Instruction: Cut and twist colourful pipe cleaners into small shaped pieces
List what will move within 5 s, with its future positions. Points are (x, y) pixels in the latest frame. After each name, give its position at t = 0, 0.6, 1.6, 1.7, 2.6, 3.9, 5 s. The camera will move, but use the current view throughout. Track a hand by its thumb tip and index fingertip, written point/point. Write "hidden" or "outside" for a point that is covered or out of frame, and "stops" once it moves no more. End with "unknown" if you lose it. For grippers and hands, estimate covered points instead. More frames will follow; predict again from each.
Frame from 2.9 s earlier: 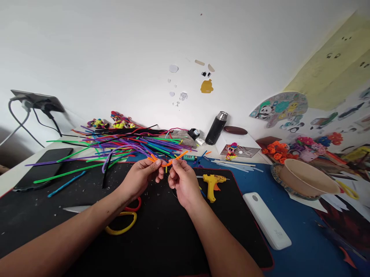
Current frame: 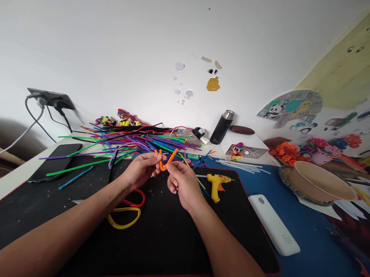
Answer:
right hand: (168, 163)/(168, 169) (164, 167)/(163, 175) (163, 169)/(160, 175) (164, 168)/(161, 175) (162, 170)/(164, 177) (162, 169)/(162, 180) (163, 164)/(165, 183)

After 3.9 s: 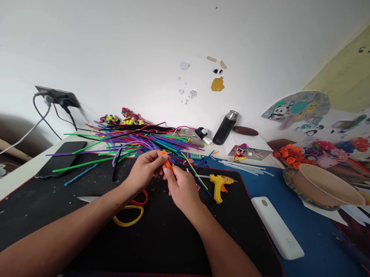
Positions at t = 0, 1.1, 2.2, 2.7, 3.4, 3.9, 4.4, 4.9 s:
orange pipe cleaner: (168, 162) (166, 162) (166, 162) (166, 160) (173, 155) (173, 155) (174, 156) (171, 153)
left hand: (171, 156)/(164, 165) (168, 156)/(162, 163) (167, 153)/(160, 160) (165, 153)/(160, 158) (173, 147)/(167, 152) (174, 147)/(167, 151) (173, 146)/(168, 152) (175, 155)/(173, 158)
right hand: (165, 168)/(165, 179) (167, 163)/(168, 182) (167, 167)/(164, 181) (171, 161)/(167, 179) (178, 158)/(171, 174) stops

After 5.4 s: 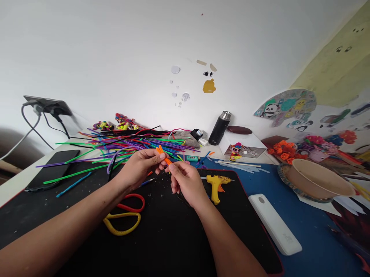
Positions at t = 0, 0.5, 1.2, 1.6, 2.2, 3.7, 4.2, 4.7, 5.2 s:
orange pipe cleaner: (164, 156) (164, 160) (167, 168) (169, 171) (171, 174) (170, 168) (171, 169) (171, 164) (172, 170)
left hand: (169, 156)/(166, 163) (172, 164)/(165, 167) (175, 177)/(167, 181) (176, 176)/(172, 181) (175, 177)/(173, 184) (175, 168)/(165, 177) (176, 172)/(168, 181) (173, 165)/(166, 176) (175, 165)/(168, 180)
right hand: (170, 163)/(167, 172) (173, 163)/(171, 171) (172, 166)/(170, 172) (172, 165)/(171, 171) (170, 165)/(172, 171) (172, 161)/(171, 166) (172, 163)/(175, 171) (176, 159)/(172, 166) (176, 160)/(178, 168)

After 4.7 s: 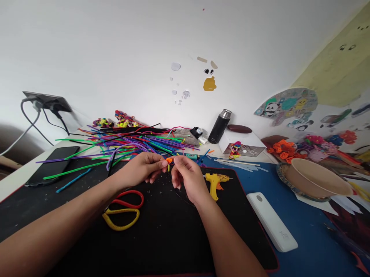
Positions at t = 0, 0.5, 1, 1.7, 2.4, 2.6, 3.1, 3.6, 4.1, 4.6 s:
orange pipe cleaner: (169, 161) (171, 167) (173, 165) (174, 164) (167, 159) (164, 157) (159, 153) (149, 139) (143, 136) (130, 124)
scissors with red and yellow handles: (113, 208) (113, 208) (113, 208) (113, 208) (113, 208) (113, 208) (113, 208) (114, 208) (113, 210) (136, 185)
left hand: (171, 162)/(164, 173) (173, 162)/(167, 177) (172, 169)/(163, 179) (176, 166)/(168, 178) (168, 172)/(163, 180) (168, 175)/(163, 182) (158, 157)/(149, 168) (150, 143)/(144, 155) (144, 139)/(139, 153) (132, 127)/(129, 146)
right hand: (174, 156)/(171, 163) (174, 157)/(177, 165) (174, 156)/(178, 165) (175, 156)/(179, 166) (169, 160)/(173, 169) (169, 161)/(175, 171) (160, 167)/(161, 170) (121, 221)/(122, 206) (125, 222)/(124, 218) (135, 189)/(149, 187)

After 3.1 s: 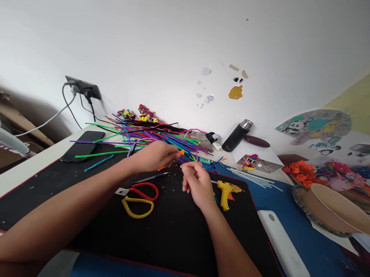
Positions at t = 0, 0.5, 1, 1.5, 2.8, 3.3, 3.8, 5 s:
orange pipe cleaner: (182, 153) (176, 138) (173, 135) (166, 122) (175, 135) (170, 138) (176, 147) (175, 152)
scissors with red and yellow handles: (132, 196) (132, 196) (132, 198) (158, 179) (186, 171) (181, 178) stops
left hand: (181, 157)/(171, 166) (177, 142)/(168, 153) (175, 139)/(166, 150) (168, 126)/(160, 142) (178, 137)/(168, 149) (173, 136)/(158, 149) (179, 147)/(164, 158) (177, 153)/(163, 163)
right hand: (182, 167)/(181, 170) (137, 210)/(139, 196) (141, 211)/(141, 207) (158, 184)/(168, 184) (186, 167)/(176, 163) (180, 173)/(168, 169) (174, 172)/(169, 173) (170, 171)/(170, 177)

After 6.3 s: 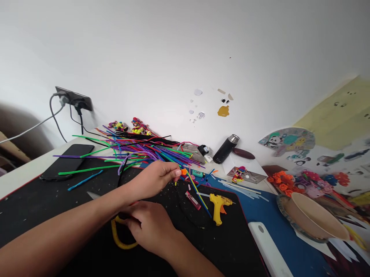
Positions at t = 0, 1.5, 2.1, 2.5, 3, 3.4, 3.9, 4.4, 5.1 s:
orange pipe cleaner: (183, 172) (182, 173) (181, 176) (181, 178) (181, 181) (182, 182) (184, 181) (183, 182) (176, 186)
scissors with red and yellow handles: (117, 218) (118, 227) stops
left hand: (182, 170)/(172, 182) (182, 173)/(170, 183) (175, 179)/(168, 187) (174, 184)/(169, 191) (182, 184)/(171, 189) (183, 180)/(171, 188) (183, 183)/(175, 189) (183, 180)/(170, 189) (175, 184)/(175, 187)
right hand: (122, 222)/(116, 214) (153, 196)/(147, 200) (179, 176)/(176, 185) (178, 178)/(176, 189) (186, 174)/(182, 188) (186, 175)/(181, 188) (188, 173)/(185, 189) (188, 174)/(185, 192) (179, 178)/(175, 193)

